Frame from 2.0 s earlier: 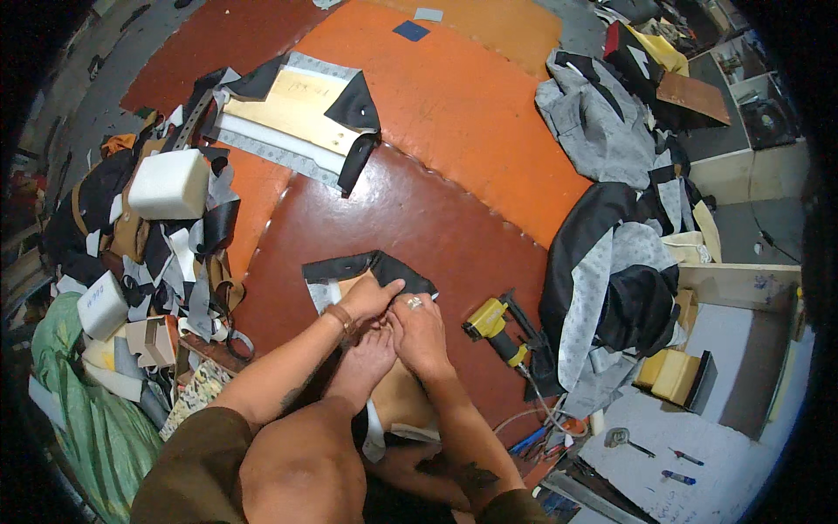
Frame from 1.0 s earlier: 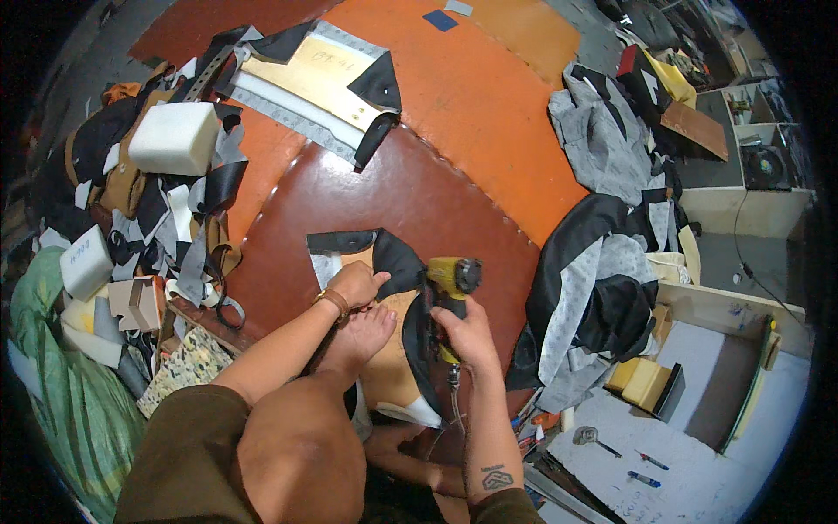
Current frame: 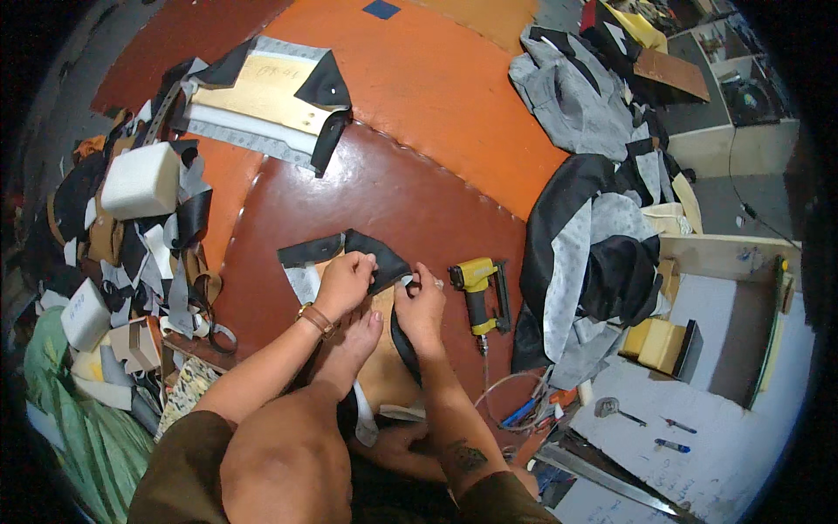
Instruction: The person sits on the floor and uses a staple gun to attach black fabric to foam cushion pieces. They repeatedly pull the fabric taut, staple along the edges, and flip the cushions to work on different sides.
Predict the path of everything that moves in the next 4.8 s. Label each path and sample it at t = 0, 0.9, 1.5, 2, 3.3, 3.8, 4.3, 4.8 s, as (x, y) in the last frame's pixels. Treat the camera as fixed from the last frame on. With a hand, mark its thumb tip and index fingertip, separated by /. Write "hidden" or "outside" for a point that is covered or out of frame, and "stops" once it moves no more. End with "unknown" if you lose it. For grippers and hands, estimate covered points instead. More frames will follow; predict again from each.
yellow and black pneumatic staple gun: (478, 288) (478, 288) (481, 273) (408, 283) (445, 316) (418, 301) (415, 287) (450, 325)
left hand: (374, 257)/(371, 269) (383, 272)/(369, 283) (375, 274)/(352, 274) (374, 278)/(353, 274) (393, 291)/(381, 301) (385, 292)/(379, 300) (381, 293)/(375, 300) (410, 306)/(393, 330)
right hand: (402, 282)/(418, 266) (388, 294)/(389, 289) (467, 296)/(489, 272) (432, 296)/(414, 271) (477, 327)/(449, 300) (444, 310)/(429, 289) (439, 301)/(428, 279) (466, 340)/(456, 314)

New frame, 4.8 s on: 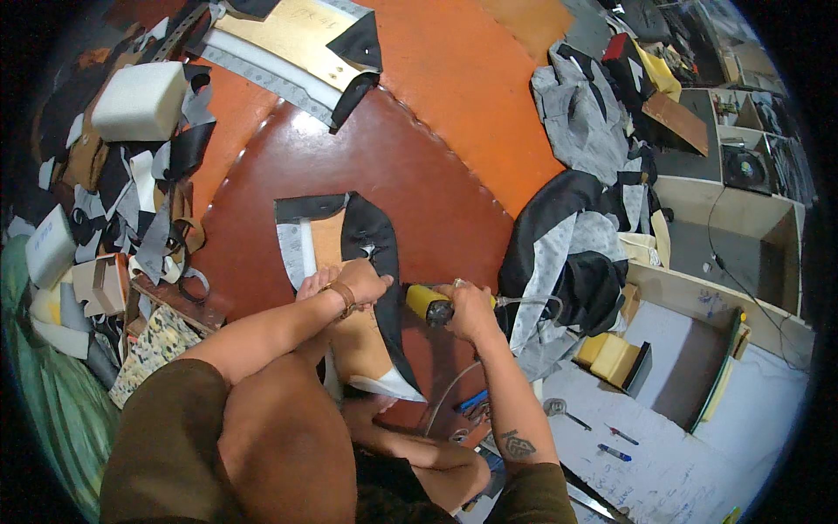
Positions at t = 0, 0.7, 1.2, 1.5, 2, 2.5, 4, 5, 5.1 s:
yellow and black pneumatic staple gun: (433, 303) (408, 296) (427, 278) (411, 283) (412, 280) (410, 281) (378, 255) (376, 252) (373, 249)
left hand: (394, 277)/(374, 299) (373, 283)/(359, 289) (327, 218)/(331, 204) (343, 209)/(354, 197) (351, 218)/(356, 213) (349, 238)/(349, 235) (342, 223)/(341, 193) (336, 248)/(341, 219) (336, 252)/(338, 222)
right hand: (444, 319)/(437, 292) (425, 309)/(419, 288) (410, 293)/(420, 287) (391, 291)/(402, 295) (395, 289)/(404, 296) (393, 287)/(402, 293) (363, 273)/(371, 272) (357, 270)/(365, 268) (359, 266)/(366, 264)

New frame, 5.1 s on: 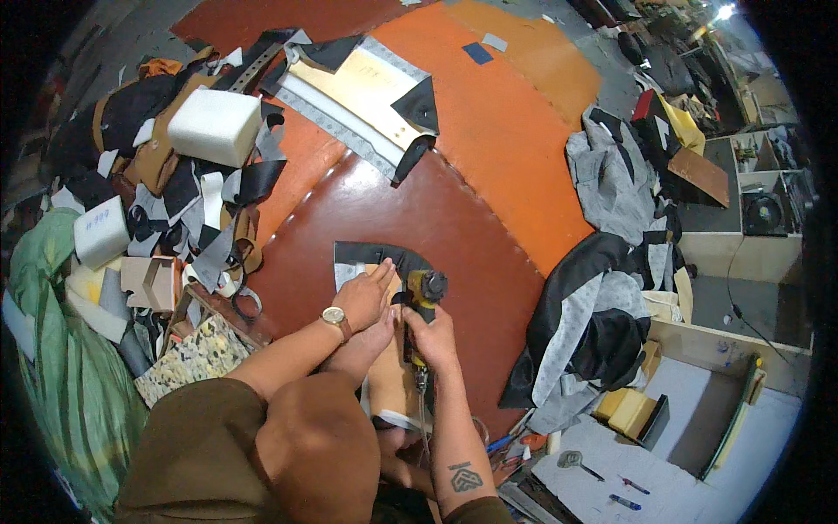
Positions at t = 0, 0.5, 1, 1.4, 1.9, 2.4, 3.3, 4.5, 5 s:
yellow and black pneumatic staple gun: (422, 295) (408, 273) (411, 278) (417, 279) (413, 276) (393, 272) (431, 312) (466, 389) (451, 374)
curved wooden cushion panel with black fabric: (393, 337) (388, 334) (388, 329) (390, 333) (392, 331) (393, 334) (400, 331) (379, 347) (379, 347)
speckled foam pad: (191, 359) (191, 359) (191, 359) (191, 359) (191, 359) (191, 359) (191, 359) (191, 359) (201, 394)
left hand: (384, 295)/(389, 269) (379, 305)/(382, 282) (382, 264)/(375, 258) (388, 259)/(380, 258) (379, 295)/(381, 265) (370, 301)/(365, 301) (365, 269)/(351, 267) (331, 333)/(327, 335) (207, 331)/(190, 316)
right hand: (406, 309)/(411, 309) (392, 290)/(399, 290) (399, 296)/(403, 299) (404, 295)/(407, 300) (398, 290)/(401, 294) (382, 292)/(398, 289) (417, 328)/(422, 331) (453, 402)/(458, 404) (440, 388)/(448, 381)

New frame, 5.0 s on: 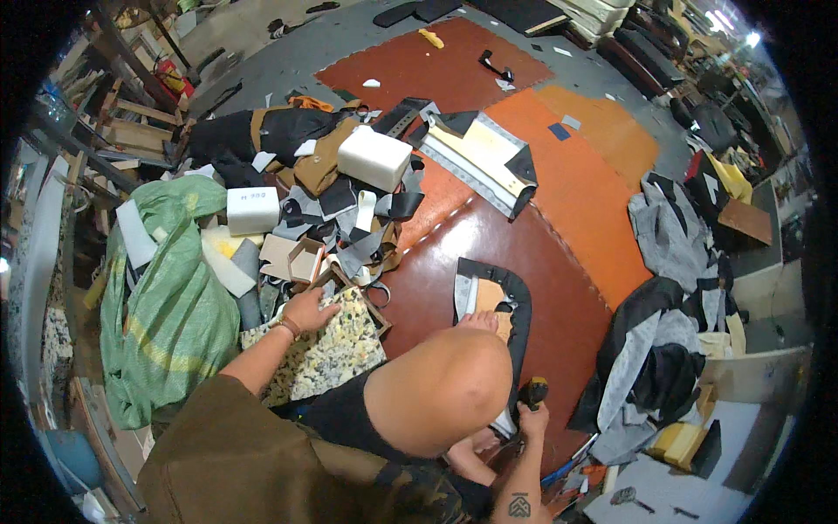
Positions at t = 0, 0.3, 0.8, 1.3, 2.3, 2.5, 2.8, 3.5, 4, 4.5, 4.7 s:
yellow and black pneumatic staple gun: (533, 393) (540, 430) (530, 429) (535, 433) (524, 416) (529, 417) (526, 414) (592, 416) (578, 487) (592, 482) (591, 483)
speckled foam pad: (321, 348) (314, 360) (306, 364) (331, 362) hidden hidden hidden hidden hidden hidden hidden
strip of metal staples: hidden hidden hidden hidden hidden hidden hidden (566, 212) (554, 498) (579, 456) (604, 488)
left hand: (339, 306)/(323, 293) (335, 328)/(317, 327) (300, 343)/(298, 340) (336, 329)/(338, 323) (355, 292)/(353, 287) (364, 290)/(361, 284) (359, 286)/(355, 281) (589, 258)/(563, 271) (557, 516)/(536, 504) (565, 473)/(573, 456) (595, 496)/(596, 486)
right hand: (522, 404)/(529, 400) (526, 435)/(533, 432) (517, 436)/(528, 434) (515, 436)/(526, 434) (510, 422)/(521, 424) (513, 421)/(522, 424) (512, 419)/(524, 422) (571, 415)/(568, 409) (594, 481)/(583, 453) (602, 498)/(597, 470) (602, 500)/(600, 472)

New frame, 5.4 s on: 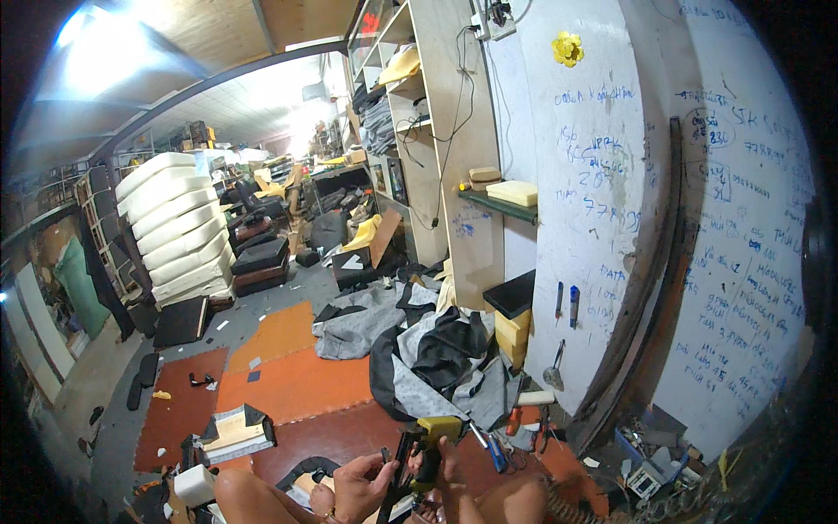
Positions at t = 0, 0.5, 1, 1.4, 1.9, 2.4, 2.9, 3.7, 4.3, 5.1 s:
yellow and black pneumatic staple gun: (423, 452) (407, 455) (312, 443) (295, 428) (367, 480) (367, 481) (348, 476) (320, 472) (364, 480) (319, 462)
curved wooden cushion panel with black fabric: (314, 483) (314, 483) (314, 483) (314, 483) (369, 499) (374, 503) stops
left hand: (392, 463)/(387, 456) (382, 474)/(362, 432) (292, 397)/(291, 392) (265, 400)/(261, 381) (313, 487)/(297, 475) (326, 481)/(303, 476) (324, 489)/(313, 478) (317, 489)/(314, 488) (319, 469)/(323, 479) (318, 476)/(314, 486)
right hand: (446, 437)/(417, 445) (434, 431)/(402, 437) (321, 461)/(321, 448) (301, 426)/(303, 417) (368, 489)/(369, 478) (368, 490)/(366, 485) (343, 485)/(348, 484) (316, 479)/(326, 476) (361, 490)/(367, 487) (315, 470)/(320, 473)

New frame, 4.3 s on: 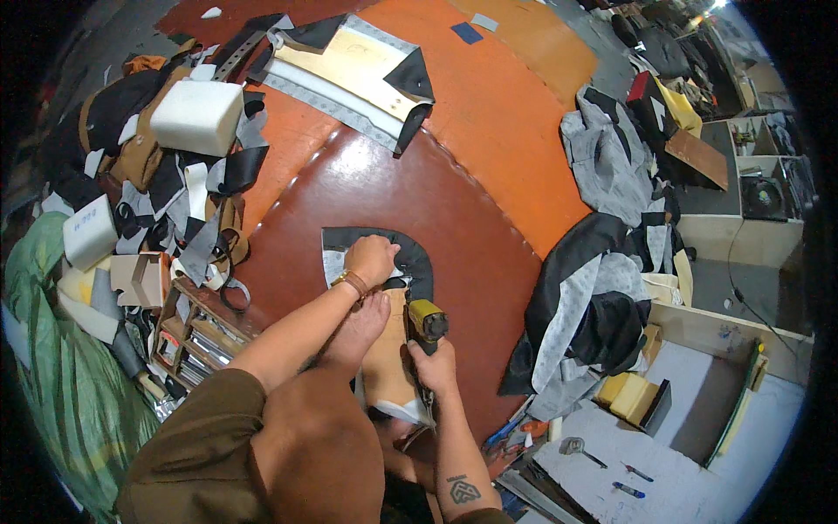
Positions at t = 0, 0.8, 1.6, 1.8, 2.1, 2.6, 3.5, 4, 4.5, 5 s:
yellow and black pneumatic staple gun: (426, 325) (419, 268) (439, 271) (413, 271) (486, 301) (489, 332) (489, 332) (489, 332) (488, 327) (468, 340)
curved wooden cushion panel with black fabric: (389, 322) (385, 322) (395, 323) (390, 321) (393, 323) (389, 330) (364, 276) (344, 260) (336, 261) (336, 258)
left hand: (400, 247)/(387, 255) (387, 254)/(367, 252) (383, 258)/(366, 257) (384, 256)/(366, 256) (382, 255)/(364, 260) (389, 246)/(385, 228) (313, 186)/(295, 177) (446, 300)/(413, 320) (410, 312)/(384, 311) (403, 307)/(383, 301)
right hand: (412, 343)/(418, 339) (404, 277)/(404, 288) (418, 285)/(419, 293) (400, 285)/(410, 287) (468, 317)/(483, 311) (420, 405)/(430, 396) (465, 309)/(445, 310) (421, 323)/(423, 321) (462, 340)/(497, 332) (473, 355)/(478, 330)

